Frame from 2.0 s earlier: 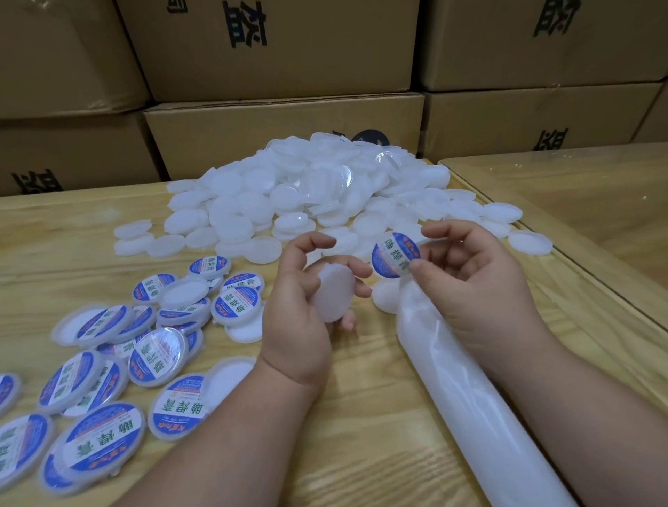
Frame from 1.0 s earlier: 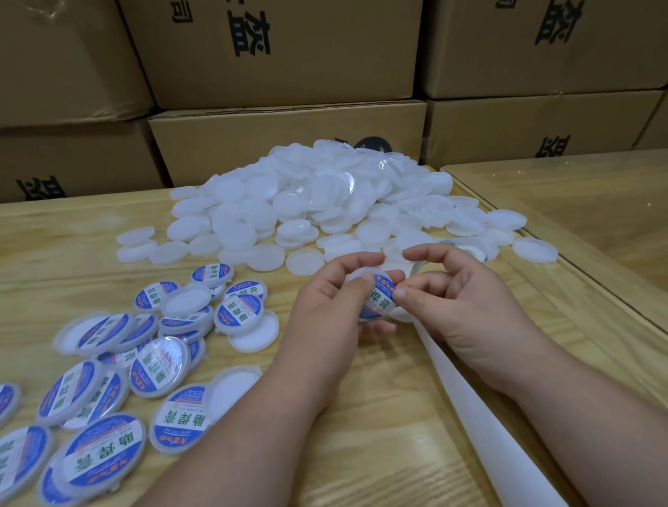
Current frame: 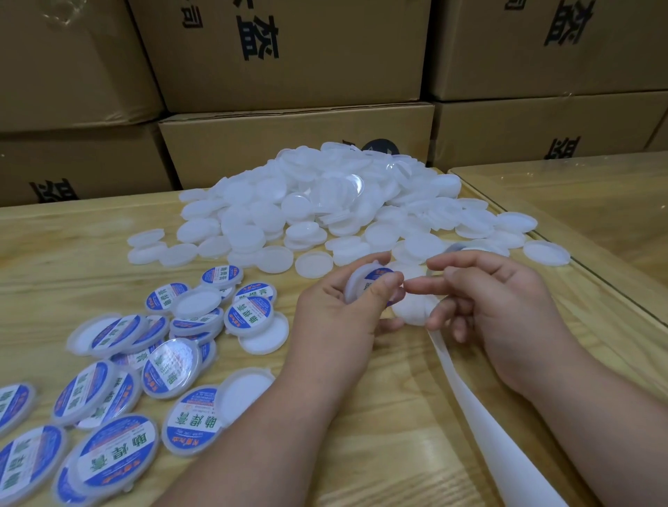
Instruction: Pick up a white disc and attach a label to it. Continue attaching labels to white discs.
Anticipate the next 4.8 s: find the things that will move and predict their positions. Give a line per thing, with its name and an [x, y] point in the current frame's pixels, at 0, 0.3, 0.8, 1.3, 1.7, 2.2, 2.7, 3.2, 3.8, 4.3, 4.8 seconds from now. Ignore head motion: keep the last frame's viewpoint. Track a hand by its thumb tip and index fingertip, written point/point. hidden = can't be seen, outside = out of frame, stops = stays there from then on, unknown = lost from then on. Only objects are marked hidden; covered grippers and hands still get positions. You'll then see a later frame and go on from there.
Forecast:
white plastic disc: [367, 283] [366, 281] [363, 275] [311, 256] [226, 298] [246, 293] stops
round blue label: [378, 277] [371, 280] [372, 273] [309, 251] [219, 302] [243, 293] stops
white plastic disc: [415, 307] [415, 307] [415, 307] [415, 307] [415, 307] [415, 307] [405, 317] [393, 320] [374, 302] stops
label roll with white backing strip: [478, 416] [474, 409] [476, 402] [472, 394] [470, 393] [461, 388] [455, 383] [453, 378] [459, 383] [459, 377] [459, 371]
left hand: [395, 275]/[395, 260] [400, 272]/[382, 250] [359, 246]/[392, 291] [294, 238]/[338, 232] [225, 272]/[237, 266] [391, 305]/[411, 267] [421, 322]/[398, 326] [388, 322]/[408, 301] [402, 297]/[400, 262] [410, 300]/[402, 259] [408, 298]/[402, 261]
right hand: [447, 272]/[426, 264] [452, 274]/[440, 270] [448, 282]/[427, 268] [447, 283]/[426, 270] [445, 284]/[424, 268] [429, 290]/[440, 312] [439, 294]/[445, 309] [429, 295]/[437, 309] [401, 304]/[407, 309] [414, 305]/[407, 301] [415, 312]/[397, 305]

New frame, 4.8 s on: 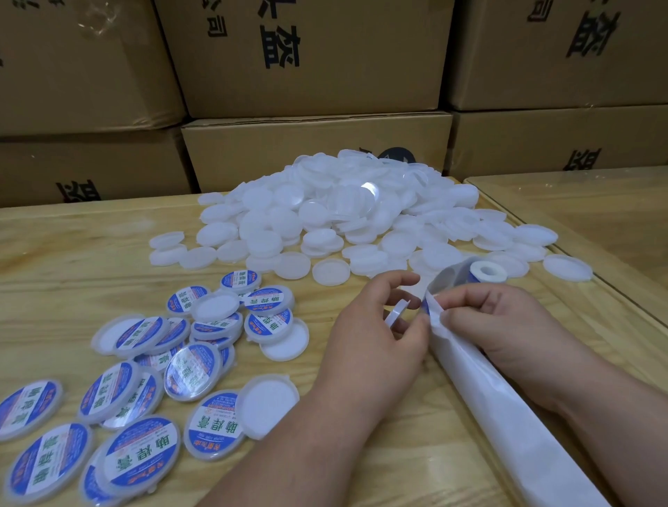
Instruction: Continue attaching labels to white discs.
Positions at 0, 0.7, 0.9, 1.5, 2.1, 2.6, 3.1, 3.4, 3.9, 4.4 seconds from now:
white plastic disc: [396, 313] [379, 306] [358, 300] [364, 300] [363, 301] [362, 301] [363, 300] [365, 302] [374, 294] [382, 299]
round blue label: hidden [406, 297] [394, 295] [415, 291] [413, 295] [409, 297] [410, 297] [417, 285] [441, 271] [446, 268]
left hand: [429, 311]/[424, 274] [394, 303]/[411, 286] [372, 302]/[391, 283] [389, 291]/[407, 280] [381, 297]/[407, 285] [380, 300]/[404, 284] [386, 295]/[405, 279] [392, 285]/[410, 278] [401, 296]/[384, 255] [387, 274]/[403, 258]
right hand: [435, 324]/[417, 317] [449, 329]/[423, 307] [454, 322]/[428, 297] [432, 305]/[432, 276] [437, 310]/[426, 283] [437, 315]/[421, 287] [435, 311]/[419, 285] [439, 301]/[436, 279] [464, 287]/[462, 262] [462, 281]/[471, 258]

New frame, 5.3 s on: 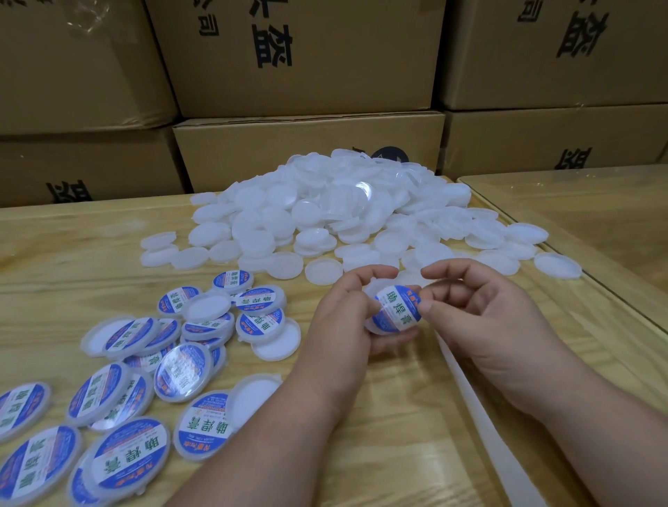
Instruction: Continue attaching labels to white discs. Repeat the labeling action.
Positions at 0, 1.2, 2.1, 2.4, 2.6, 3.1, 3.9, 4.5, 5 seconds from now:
white plastic disc: [386, 306] [371, 293] [310, 283] [261, 312] [235, 330] [247, 361] stops
round blue label: [397, 308] [373, 294] [311, 281] [266, 309] hidden hidden hidden hidden hidden
white plastic disc: hidden hidden [412, 286] [412, 286] [412, 286] [412, 286] [421, 289] [433, 353] [433, 344]
white plastic disc: hidden hidden hidden hidden hidden hidden hidden [400, 318] [387, 298]
label roll with white backing strip: [470, 397] [464, 397] [473, 393] [471, 393] [472, 392] [471, 391] [462, 397] [502, 414] [496, 407]
left hand: [375, 312]/[401, 280] [400, 290]/[394, 267] [341, 254]/[354, 270] [289, 264]/[316, 252] [293, 266]/[306, 259] [397, 330]/[397, 282] [440, 293]/[417, 265] [442, 369]/[416, 294] [465, 359]/[434, 354]
right hand: [421, 302]/[422, 276] [443, 286]/[441, 269] [451, 289]/[446, 272] [452, 286]/[444, 274] [450, 286]/[445, 279] [430, 286]/[427, 280] [435, 287]/[445, 306] [436, 294]/[469, 326] [456, 310]/[472, 330]

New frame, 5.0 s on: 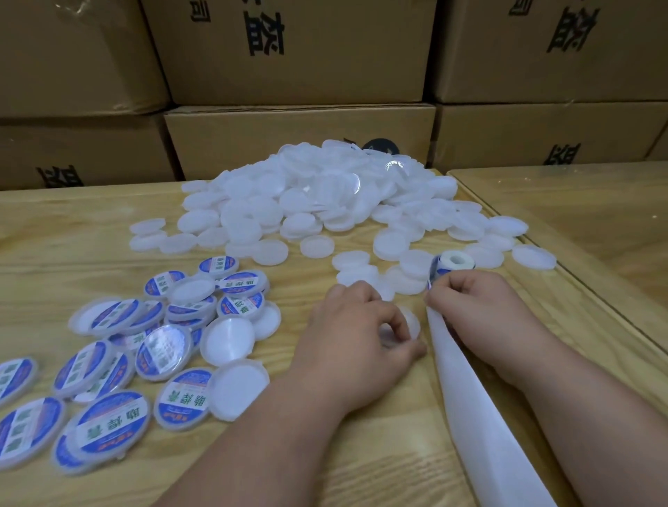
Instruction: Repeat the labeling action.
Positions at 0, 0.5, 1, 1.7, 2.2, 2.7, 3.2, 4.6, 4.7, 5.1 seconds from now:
white plastic disc: [402, 326] [371, 296] [381, 303] [360, 291] [337, 280] [342, 281] [346, 284] [363, 284] [363, 284] [359, 280]
round blue label: hidden hidden hidden [389, 287] [381, 276] [386, 277] [403, 260] [372, 287] [370, 287] [362, 283]
label roll with white backing strip: [461, 387] [454, 385] [450, 382] [443, 374] [446, 386] [441, 383] [456, 378] [435, 389] stops
left hand: [433, 342]/[406, 337] [395, 280]/[392, 299] [409, 299]/[401, 268] [370, 294]/[390, 284] [355, 285]/[371, 267] [361, 281]/[380, 271] [332, 271]/[353, 245] [363, 295]/[386, 260] [365, 301]/[386, 261] [366, 297]/[378, 252]
right hand: [429, 297]/[444, 315] [426, 296]/[436, 317] [417, 304]/[425, 320] [432, 301]/[437, 315] [412, 288]/[408, 283] [405, 286]/[398, 274] [416, 266]/[423, 250] [400, 282]/[399, 270] [401, 283]/[400, 271] [406, 278]/[397, 271]

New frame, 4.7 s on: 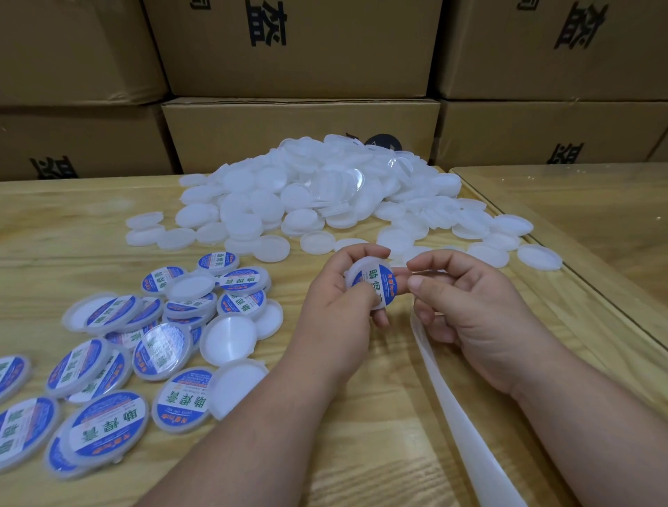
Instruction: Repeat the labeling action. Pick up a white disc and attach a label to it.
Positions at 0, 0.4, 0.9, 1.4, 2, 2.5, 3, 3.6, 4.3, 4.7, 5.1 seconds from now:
white plastic disc: [369, 282] [364, 278] [354, 275] [354, 265] [275, 244] [223, 294] [238, 303] stops
round blue label: [376, 285] [368, 281] [356, 276] [359, 264] [274, 241] [219, 293] [237, 301] stops
white plastic disc: [347, 276] [347, 276] [347, 276] [347, 276] [347, 276] [347, 276] [347, 276] [387, 305] [386, 302] [385, 301] [365, 295]
label roll with white backing strip: [444, 392] [444, 392] [443, 391] [449, 388] [450, 386] [451, 385] [451, 386] [445, 386] [458, 382] stops
left hand: [371, 300]/[393, 259] [372, 296]/[386, 250] [375, 279]/[369, 246] [346, 243]/[378, 256] [283, 235]/[316, 249] [286, 252]/[278, 245] [396, 316]/[401, 273] [396, 313]/[401, 288] [401, 302]/[383, 278] [408, 306]/[398, 275] [373, 294]/[399, 267]
right hand: [410, 282]/[407, 269] [414, 277]/[405, 270] [433, 268]/[417, 267] [440, 269]/[425, 265] [439, 268]/[424, 263] [439, 267]/[428, 269] [427, 266]/[425, 275] [415, 276]/[421, 296] [422, 270]/[434, 296] [429, 280]/[435, 302] [429, 284]/[436, 305]

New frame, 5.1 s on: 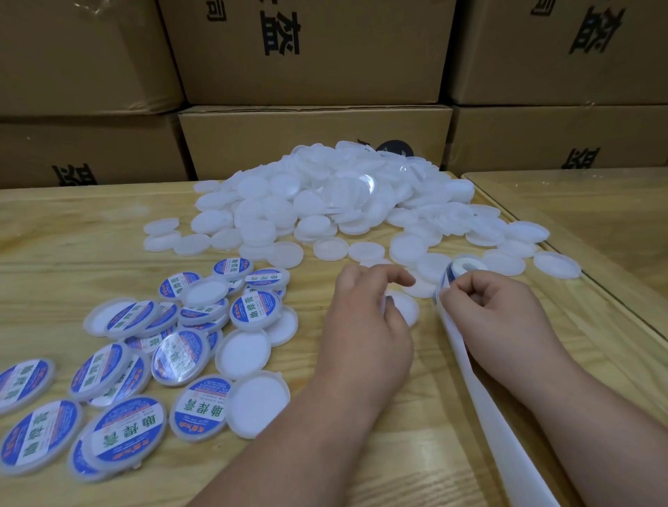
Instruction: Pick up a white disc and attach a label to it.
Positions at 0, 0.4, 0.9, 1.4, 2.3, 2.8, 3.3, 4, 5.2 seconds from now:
white plastic disc: [384, 304] [383, 282] [405, 303] [392, 296] [390, 294] [365, 286] [363, 287] [380, 299] [397, 293]
round blue label: hidden hidden hidden hidden hidden [399, 284] [408, 284] [425, 272] [403, 293]
label roll with white backing strip: [477, 392] [478, 391] [472, 386] [471, 387] [464, 390] [463, 379] [470, 389] [476, 393] [463, 388]
left hand: [388, 302]/[415, 276] [387, 284]/[411, 263] [435, 295]/[442, 275] [428, 291]/[426, 283] [425, 291]/[420, 274] [380, 282]/[393, 272] [381, 290]/[398, 277] [374, 269]/[411, 277] [400, 296]/[425, 276]
right hand: [445, 292]/[452, 314] [443, 293]/[453, 315] [430, 294]/[434, 309] [429, 295]/[437, 312] [427, 313]/[408, 310] [456, 314]/[437, 289] [428, 302]/[429, 270] [435, 285]/[439, 267] [418, 296]/[429, 253]

